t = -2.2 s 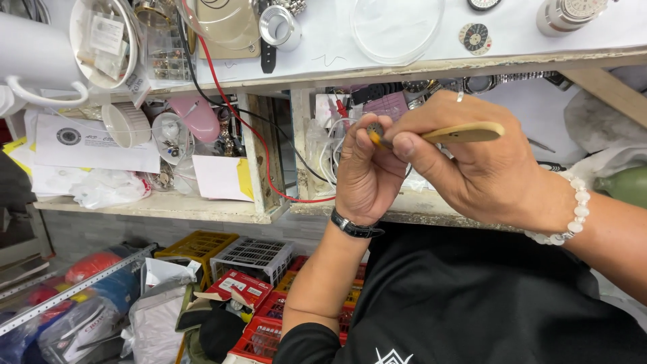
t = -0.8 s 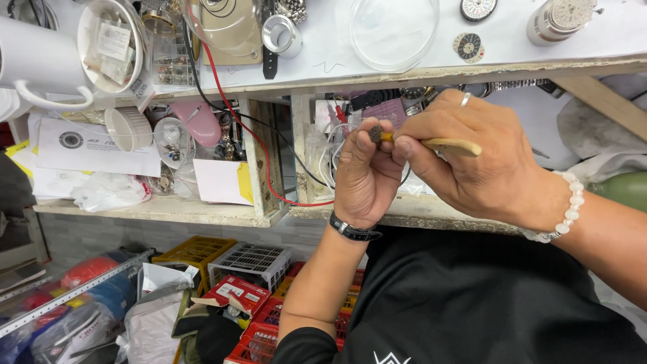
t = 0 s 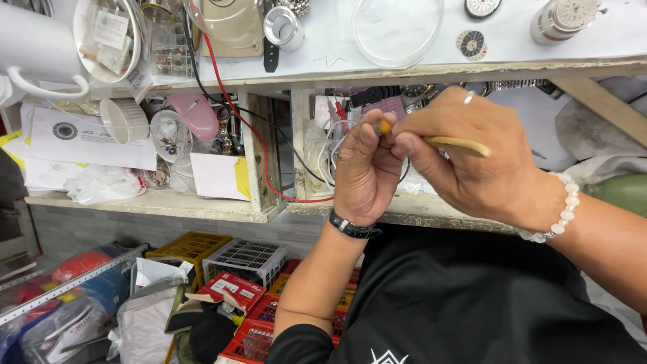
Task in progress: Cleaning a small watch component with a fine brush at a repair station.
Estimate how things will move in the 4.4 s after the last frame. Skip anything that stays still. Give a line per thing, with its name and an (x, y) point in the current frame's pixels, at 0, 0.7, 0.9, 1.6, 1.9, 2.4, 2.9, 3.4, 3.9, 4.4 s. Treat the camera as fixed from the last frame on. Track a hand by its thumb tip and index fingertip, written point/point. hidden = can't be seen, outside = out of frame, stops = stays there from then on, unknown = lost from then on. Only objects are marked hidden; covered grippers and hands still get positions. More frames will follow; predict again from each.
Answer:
wooden-handled brush with orange bristles: (435, 140) (452, 137) (448, 137) (443, 131) (453, 119) (439, 137) (471, 132) (445, 3) (448, 137) (445, 113)
small round metal watch disc: (379, 127) (382, 125) (383, 125) (384, 128) (381, 130) (381, 128) (382, 132) (360, 124) (362, 120) (377, 125)
left hand: (369, 132)/(377, 118) (367, 124)/(386, 109) (368, 123)/(389, 109) (369, 127)/(390, 112) (368, 127)/(387, 114) (368, 126)/(385, 111) (392, 143)/(345, 91) (354, 134)/(352, 114) (359, 130)/(358, 104) (372, 140)/(375, 113)
right hand: (409, 139)/(402, 131) (414, 136)/(404, 126) (415, 136)/(404, 128) (414, 133)/(402, 127) (417, 127)/(400, 120) (412, 137)/(400, 129) (438, 138)/(422, 121) (417, 6)/(422, 28) (409, 130)/(400, 114) (413, 118)/(403, 107)

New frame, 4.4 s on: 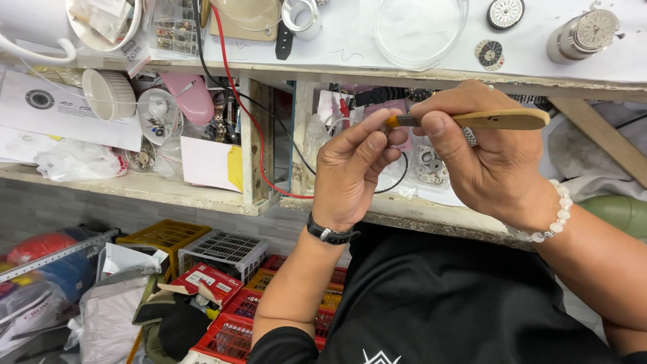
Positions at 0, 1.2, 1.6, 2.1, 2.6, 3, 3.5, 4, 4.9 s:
wooden-handled brush with orange bristles: (467, 119) (471, 149) (482, 144) (462, 143) (474, 132) (489, 121) (474, 124) (464, 130) (453, 130)
left hand: (381, 140)/(386, 113) (380, 135)/(397, 120) (385, 132)/(403, 119) (381, 130)/(401, 117) (388, 135)/(389, 108) (384, 137)/(387, 111) (375, 130)/(391, 112) (374, 126)/(394, 109) (367, 121)/(391, 110)
right hand: (434, 122)/(422, 110) (437, 151)/(425, 137) (440, 145)/(428, 136) (433, 142)/(422, 134) (441, 132)/(427, 122) (444, 124)/(421, 118) (437, 130)/(421, 120) (437, 131)/(418, 124) (425, 133)/(412, 126)

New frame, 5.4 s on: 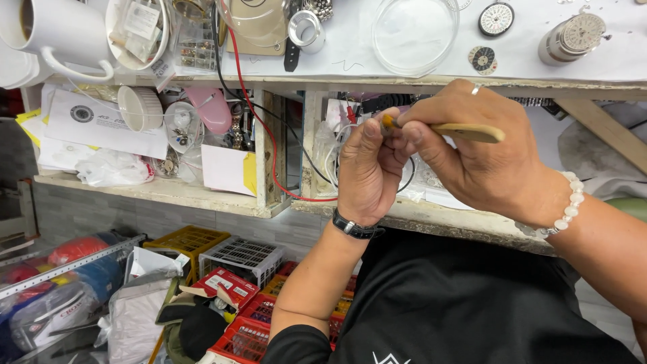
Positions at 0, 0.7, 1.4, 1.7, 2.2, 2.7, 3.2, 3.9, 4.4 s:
wooden-handled brush with orange bristles: (445, 128) (451, 128) (460, 124) (452, 127) (456, 125) (449, 137) (457, 128) (462, 132) (464, 145)
left hand: (371, 126)/(396, 114) (375, 128)/(394, 111) (376, 128)/(392, 109) (376, 128)/(393, 111) (374, 129)/(395, 112) (372, 127)/(395, 116) (373, 126)/(392, 107) (376, 128)/(394, 110) (382, 135)/(394, 115)
right hand: (416, 128)/(406, 121) (417, 128)/(411, 120) (424, 126)/(415, 120) (423, 128)/(411, 122) (419, 129)/(403, 118) (416, 137)/(406, 127) (425, 132)/(413, 121) (424, 134)/(412, 125) (437, 147)/(430, 135)

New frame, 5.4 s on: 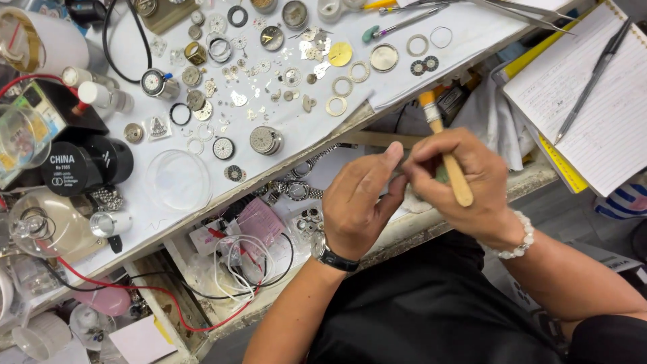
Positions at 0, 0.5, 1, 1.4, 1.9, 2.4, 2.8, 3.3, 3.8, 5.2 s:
wooden-handled brush with orange bristles: (446, 150) (500, 50) (467, 187) (401, 192) (391, 209) (384, 207) (169, 176) (183, 248) (182, 284) (194, 269)
small round metal watch disc: (402, 165) (442, 64) hidden hidden hidden hidden hidden hidden hidden hidden
small round metal watch disc: (228, 173) (228, 173) hidden hidden hidden (199, 213) (206, 241) (215, 239) (218, 248) (217, 250)
left hand: (404, 171)/(393, 152) (347, 138)/(334, 112) (213, 174)/(215, 162) (206, 167)/(236, 160) (216, 164)/(239, 164) (188, 222)/(174, 215) (190, 262)/(178, 247) (194, 264)/(188, 242) (200, 269)/(194, 253) (191, 269)/(196, 249)
right hand: (414, 159)/(422, 148) (462, 45)/(472, 39) (413, 156)/(410, 148) (373, 200)/(373, 198) (367, 215)/(364, 213) (368, 203)/(343, 176) (158, 193)/(165, 191) (160, 258)/(163, 241) (161, 297)/(166, 283) (169, 287)/(174, 276)

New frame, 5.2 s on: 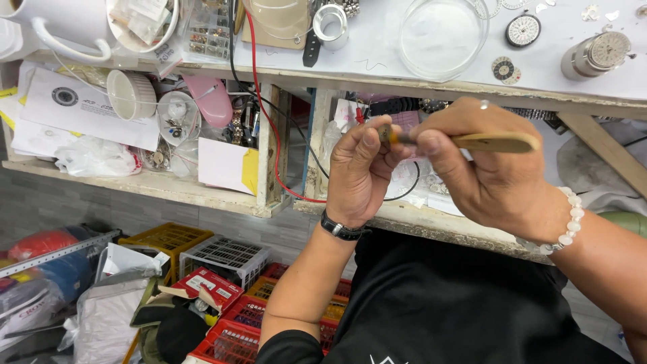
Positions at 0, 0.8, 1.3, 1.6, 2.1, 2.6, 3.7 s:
wooden-handled brush with orange bristles: (463, 141) (468, 126) (470, 127) (455, 132) (447, 134) (455, 132) (437, 167)
right hand: (420, 140)/(413, 132) (430, 128)/(416, 123) (428, 131)/(408, 126) (426, 136)/(415, 129) (422, 132)/(416, 129) (421, 132)/(411, 122) (410, 160)/(406, 143)

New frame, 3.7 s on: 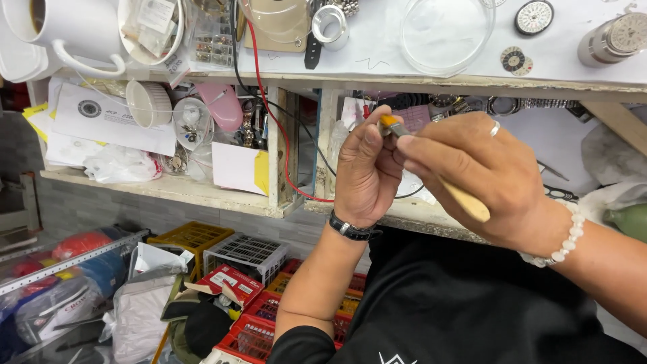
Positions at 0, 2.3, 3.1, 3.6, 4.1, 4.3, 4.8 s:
wooden-handled brush with orange bristles: (435, 170) hidden outside outside outside (593, 171) (621, 178)
small round metal watch disc: (384, 127) (448, 149) (439, 158) (446, 152) (422, 150) (433, 155) (449, 159)
metal tweezers: hidden hidden hidden outside outside (556, 170) (596, 195)
left hand: (373, 134)/(384, 112) (442, 155)/(446, 137) (431, 166)/(435, 147) (438, 158)/(442, 139) (414, 157)/(421, 137) (425, 165)/(430, 143) (435, 166)/(447, 144)
right hand: (408, 163)/(402, 146) outside outside outside unknown

